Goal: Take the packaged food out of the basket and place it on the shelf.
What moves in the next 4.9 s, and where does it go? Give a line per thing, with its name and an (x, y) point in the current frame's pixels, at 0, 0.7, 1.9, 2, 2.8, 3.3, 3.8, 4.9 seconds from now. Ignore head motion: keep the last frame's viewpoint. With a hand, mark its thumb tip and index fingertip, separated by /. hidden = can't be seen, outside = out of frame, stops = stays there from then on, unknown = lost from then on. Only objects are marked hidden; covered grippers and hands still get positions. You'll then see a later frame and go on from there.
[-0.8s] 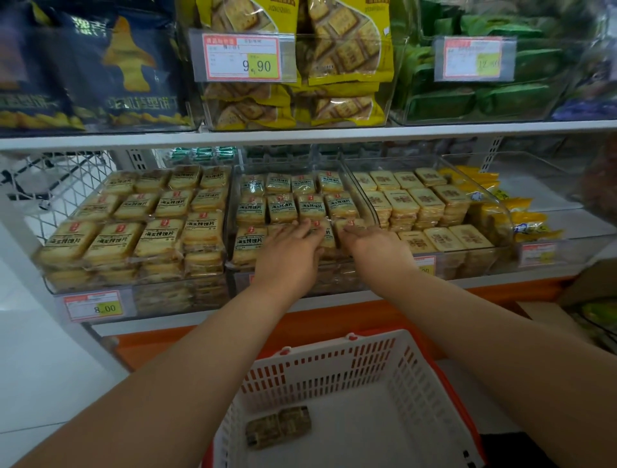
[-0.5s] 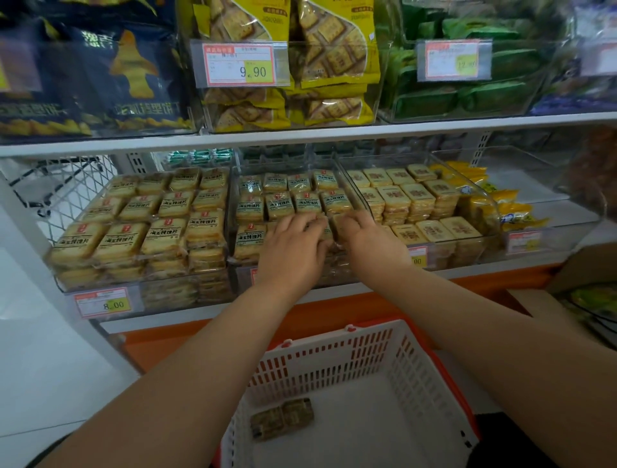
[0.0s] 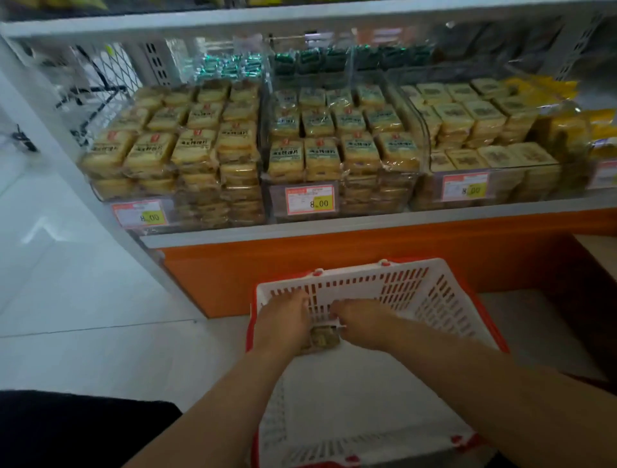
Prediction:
small wrapped cracker pack: (325, 338) (324, 354) (331, 201) (331, 185) (284, 85) stops
left hand: (307, 293)/(311, 287) (282, 324)/(282, 313) (331, 204)/(314, 194) (334, 187)/(315, 178) (264, 147)/(248, 113) (277, 137)/(265, 103) (296, 279)/(293, 264) (288, 339)/(281, 316)
right hand: (342, 323)/(335, 309) (315, 347)/(329, 349) (309, 244)/(350, 182) (317, 217)/(355, 158) (285, 104)/(287, 75) (285, 105)/(293, 74) (316, 262)/(311, 254) (311, 360)/(307, 340)

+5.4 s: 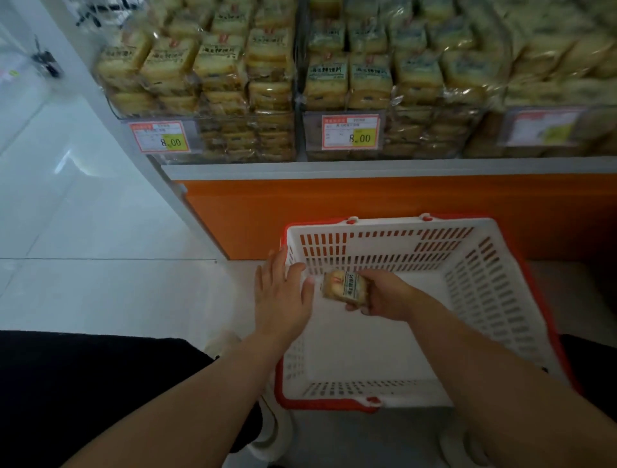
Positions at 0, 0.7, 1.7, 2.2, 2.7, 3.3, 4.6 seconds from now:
small wrapped cracker pack: (345, 287) (388, 145) outside outside stops
left hand: (310, 276)/(305, 268) (383, 121)/(373, 111) (344, 17)/(329, 23) (405, 24)/(392, 26) (422, 73)/(399, 47) (372, 43)/(367, 30) (188, 74)/(166, 29)
right hand: (356, 272)/(343, 277) (394, 164)/(420, 106) (354, 13)/outside (402, 43)/(413, 39) (417, 76)/(411, 55) (400, 46)/(393, 39) (223, 75)/(236, 27)

